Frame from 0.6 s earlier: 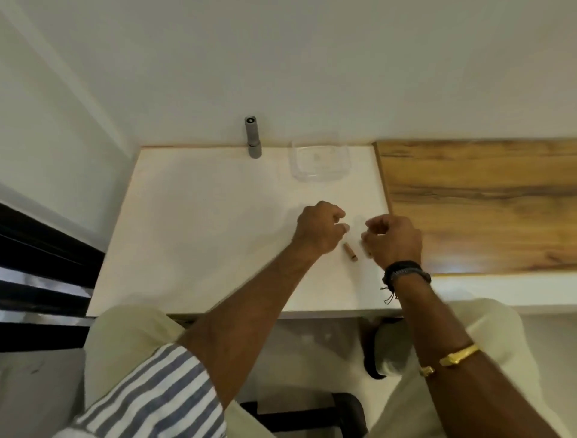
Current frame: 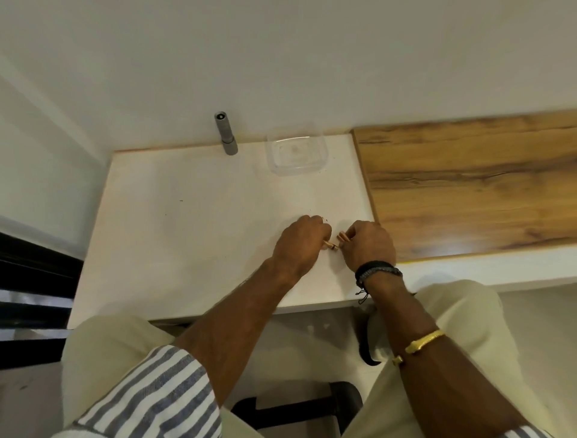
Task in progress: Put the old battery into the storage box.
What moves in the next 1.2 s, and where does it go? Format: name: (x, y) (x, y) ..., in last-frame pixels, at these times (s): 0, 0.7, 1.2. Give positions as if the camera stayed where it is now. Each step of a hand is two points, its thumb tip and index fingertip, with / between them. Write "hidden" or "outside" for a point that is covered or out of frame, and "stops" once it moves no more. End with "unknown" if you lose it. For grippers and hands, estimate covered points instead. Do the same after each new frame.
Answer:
copper-colored battery: (330, 245) (294, 145) (286, 159)
pair of copper-colored batteries: (343, 238) (297, 135) (293, 152)
left hand: (317, 240)/(322, 241) (283, 143)/(288, 141) (274, 144)/(280, 141)
right hand: (343, 241)/(347, 237) (303, 136)/(300, 135) (306, 138)/(299, 134)

